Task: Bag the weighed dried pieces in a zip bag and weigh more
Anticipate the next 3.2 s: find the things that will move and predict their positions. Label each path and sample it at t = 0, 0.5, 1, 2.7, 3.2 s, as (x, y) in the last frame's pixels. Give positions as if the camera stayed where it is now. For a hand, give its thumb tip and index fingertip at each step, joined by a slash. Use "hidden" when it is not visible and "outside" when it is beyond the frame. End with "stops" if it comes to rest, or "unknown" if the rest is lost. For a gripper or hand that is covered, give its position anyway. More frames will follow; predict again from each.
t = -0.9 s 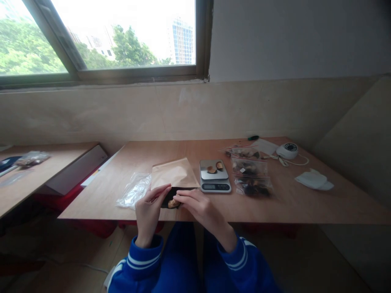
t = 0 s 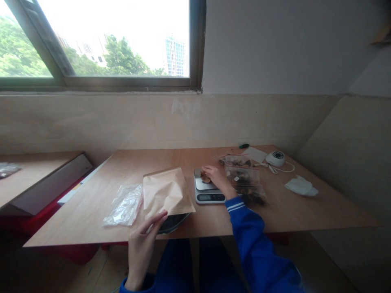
kraft paper pouch: (166, 198) (167, 197) (167, 197) (178, 194) (179, 189)
curled dried peel piece: (205, 177) (206, 176) (215, 176) stops
left hand: (165, 220)/(164, 213) (167, 220)/(166, 215) (167, 220)/(166, 215) (181, 220)/(182, 212) (182, 197)/(181, 193)
right hand: (206, 173)/(200, 171) (208, 171)/(204, 164) (216, 183)/(212, 173) (184, 220)/(173, 219) (199, 213)/(188, 212)

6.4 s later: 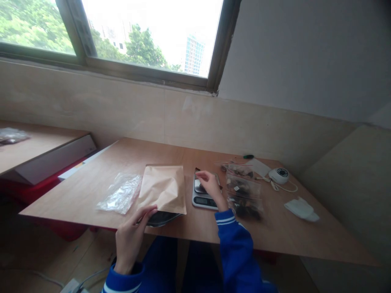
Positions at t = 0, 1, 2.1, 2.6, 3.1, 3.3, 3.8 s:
kraft paper pouch: (162, 192) (162, 190) (166, 184) (168, 187) (167, 185) stops
left hand: (154, 211)/(153, 208) (154, 213)/(155, 208) (160, 191)/(163, 186) (159, 208)/(163, 210) (157, 205)/(162, 207) (157, 203)/(163, 204) (156, 203)/(160, 207)
right hand: (198, 177)/(196, 175) (193, 162)/(194, 160) (186, 203)/(173, 201) unknown

